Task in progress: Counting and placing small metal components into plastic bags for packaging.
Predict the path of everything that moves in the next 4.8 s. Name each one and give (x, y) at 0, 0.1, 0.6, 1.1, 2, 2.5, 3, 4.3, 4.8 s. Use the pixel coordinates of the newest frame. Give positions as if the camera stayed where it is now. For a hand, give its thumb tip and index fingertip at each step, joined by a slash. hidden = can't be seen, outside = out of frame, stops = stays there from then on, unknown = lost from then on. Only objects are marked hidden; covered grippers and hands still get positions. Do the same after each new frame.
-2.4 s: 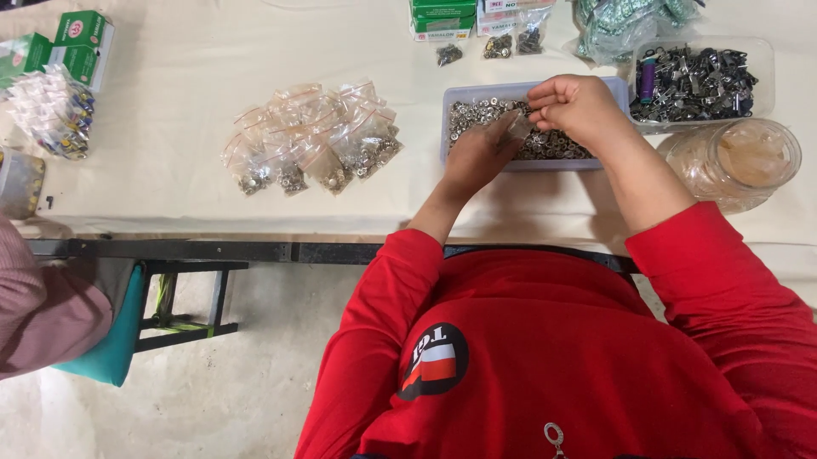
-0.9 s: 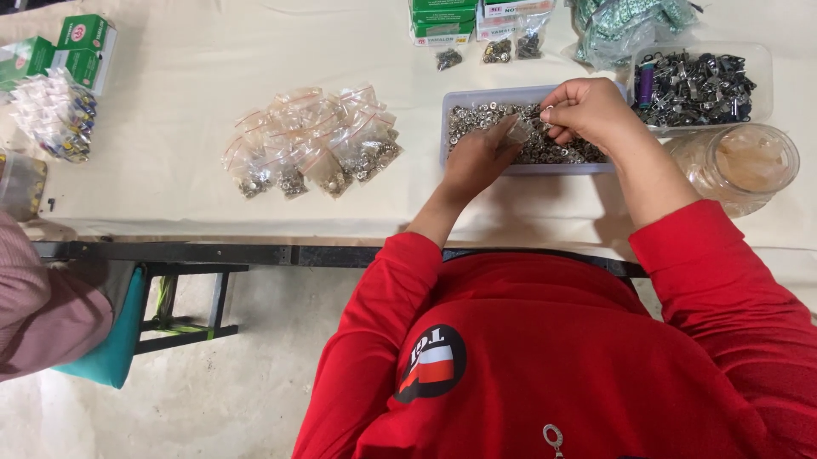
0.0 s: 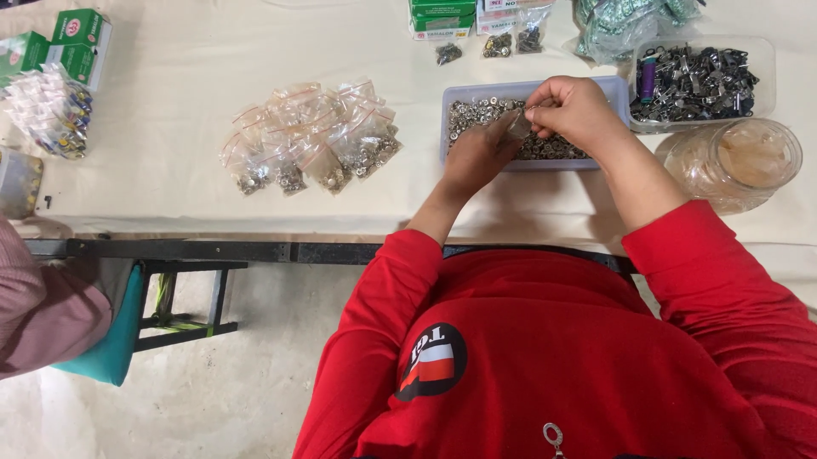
handful of small silver metal rings: (531, 111) (527, 112) (536, 109) (549, 101) (536, 111) hidden hidden hidden hidden
right hand: (527, 113)/(528, 108) (524, 116)/(525, 111) (531, 110)/(533, 105) (543, 107)/(543, 99) (538, 111)/(532, 107) (540, 151)/(529, 137) (545, 119)/(544, 114) (547, 133)/(542, 125) (542, 117)/(539, 114)

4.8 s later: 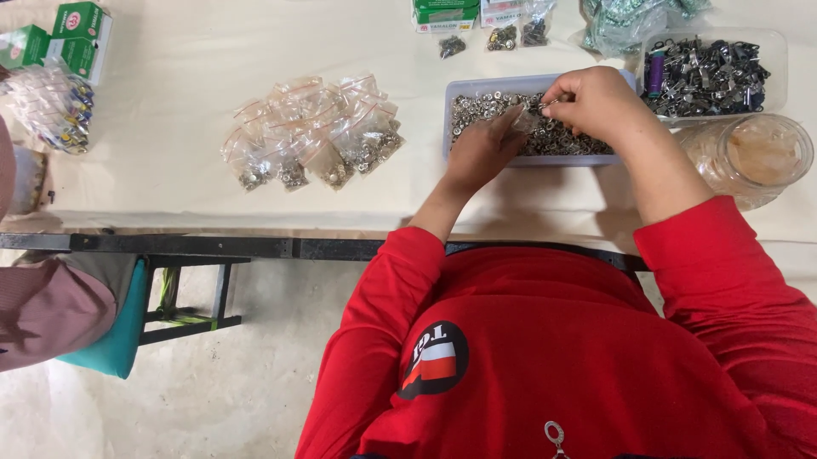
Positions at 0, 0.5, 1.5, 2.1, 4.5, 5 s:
small clear zip bag: (522, 121) (522, 121) (520, 122) (520, 122) (372, 155) (370, 154)
left hand: (520, 138)/(518, 108) (521, 136)/(518, 107) (519, 136)/(520, 108) (519, 136)/(521, 107) (374, 163)/(328, 136) (376, 160)/(317, 141)
right hand: (547, 110)/(544, 107) (538, 116)/(532, 114) (534, 108)/(523, 106) (550, 111)/(532, 110) (749, 169)/(764, 134) unknown

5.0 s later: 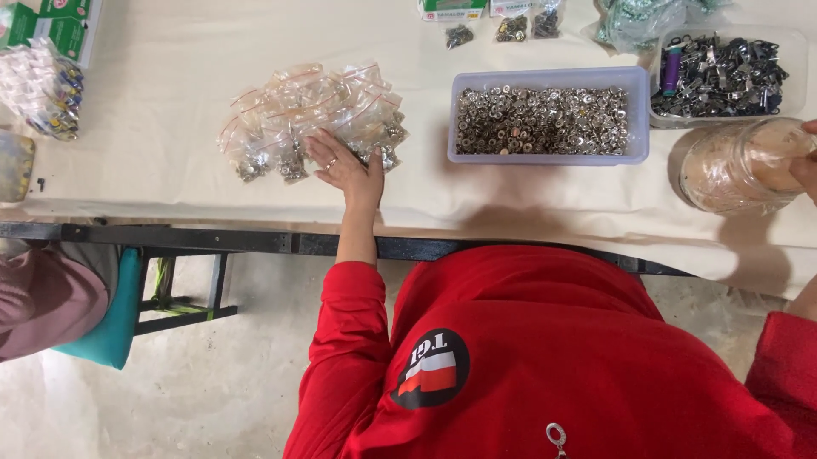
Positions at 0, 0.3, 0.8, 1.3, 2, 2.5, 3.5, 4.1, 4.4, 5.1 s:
small clear zip bag: hidden hidden (584, 160) (544, 157) (543, 176) (550, 177) (546, 199) (545, 209) (546, 223) (496, 144)
left hand: (380, 153)/(320, 132) (389, 140)/(322, 128) (567, 175)/(583, 150) (513, 147)/(521, 139) (560, 208)/(559, 139) (548, 190)/(566, 165) (552, 187)/(563, 177) (559, 207)/(566, 197) (544, 218)/(562, 212) (497, 145)/(508, 118)

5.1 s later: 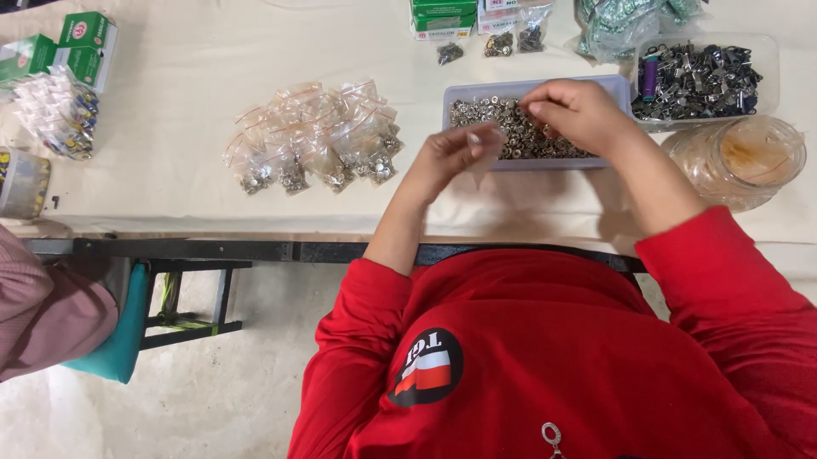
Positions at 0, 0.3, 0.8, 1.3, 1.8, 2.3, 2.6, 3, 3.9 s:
small clear zip bag: (483, 149) (482, 115) (492, 120) (493, 120) (511, 121) stops
handful of small silver metal rings: hidden hidden hidden (556, 123) (560, 108) (543, 105) stops
left hand: (484, 150)/(493, 124) (501, 121)/(485, 85) (510, 134)/(497, 96) (510, 130)/(499, 97) (523, 134)/(514, 99) stops
right hand: (533, 109)/(521, 105) (507, 149)/(495, 140) (548, 149)/(538, 137) (557, 120)/(557, 108) (561, 109)/(559, 92) (537, 113)/(531, 99) (541, 107)/(536, 92) (536, 114)/(531, 99) (545, 99)/(541, 89)

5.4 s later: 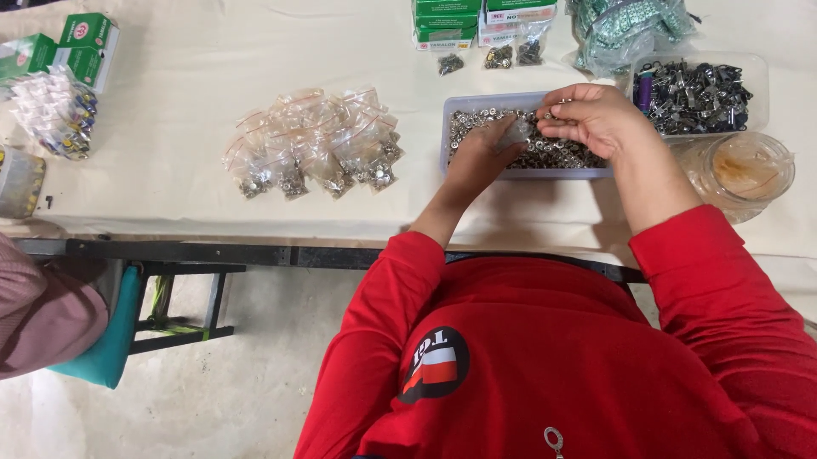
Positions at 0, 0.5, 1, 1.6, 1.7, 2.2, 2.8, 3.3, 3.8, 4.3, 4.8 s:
handful of small silver metal rings: (551, 112) (541, 114) (537, 119) (533, 120) (540, 115) (531, 123) (533, 120) (529, 120) hidden hidden hidden
right hand: (551, 111)/(545, 104) (544, 113)/(535, 106) (538, 122)/(526, 110) (538, 123)/(516, 113) (539, 117)/(528, 109) (533, 122)/(520, 113) (536, 122)/(517, 115) (537, 123)/(516, 115) (526, 100)/(517, 94) (546, 163)/(532, 149) (559, 125)/(556, 114)

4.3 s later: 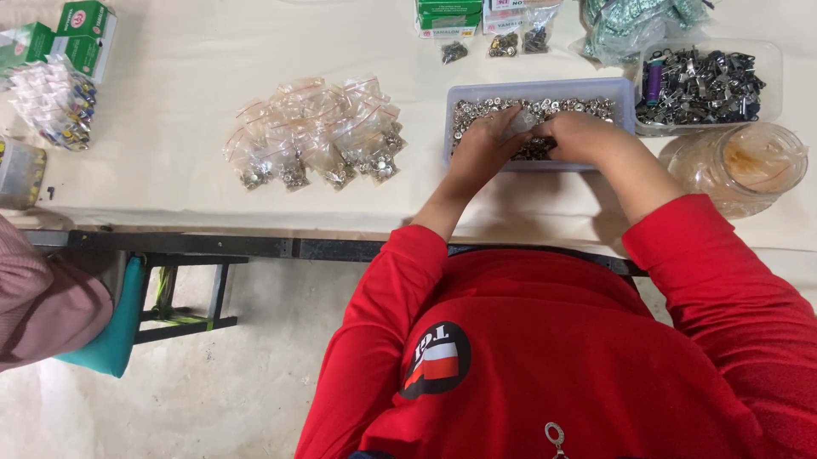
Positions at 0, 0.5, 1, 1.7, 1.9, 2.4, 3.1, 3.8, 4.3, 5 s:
handful of small silver metal rings: hidden (565, 112) (537, 112) (536, 110) (555, 107) (550, 100) hidden hidden hidden hidden
right hand: (550, 155)/(536, 141) (565, 116)/(561, 105) (536, 118)/(528, 108) (535, 111)/(528, 103) (558, 100)/(555, 93) (554, 98)/(551, 92) (556, 104)/(549, 95) (553, 150)/(545, 138) (544, 114)/(543, 112) (537, 112)/(531, 110)

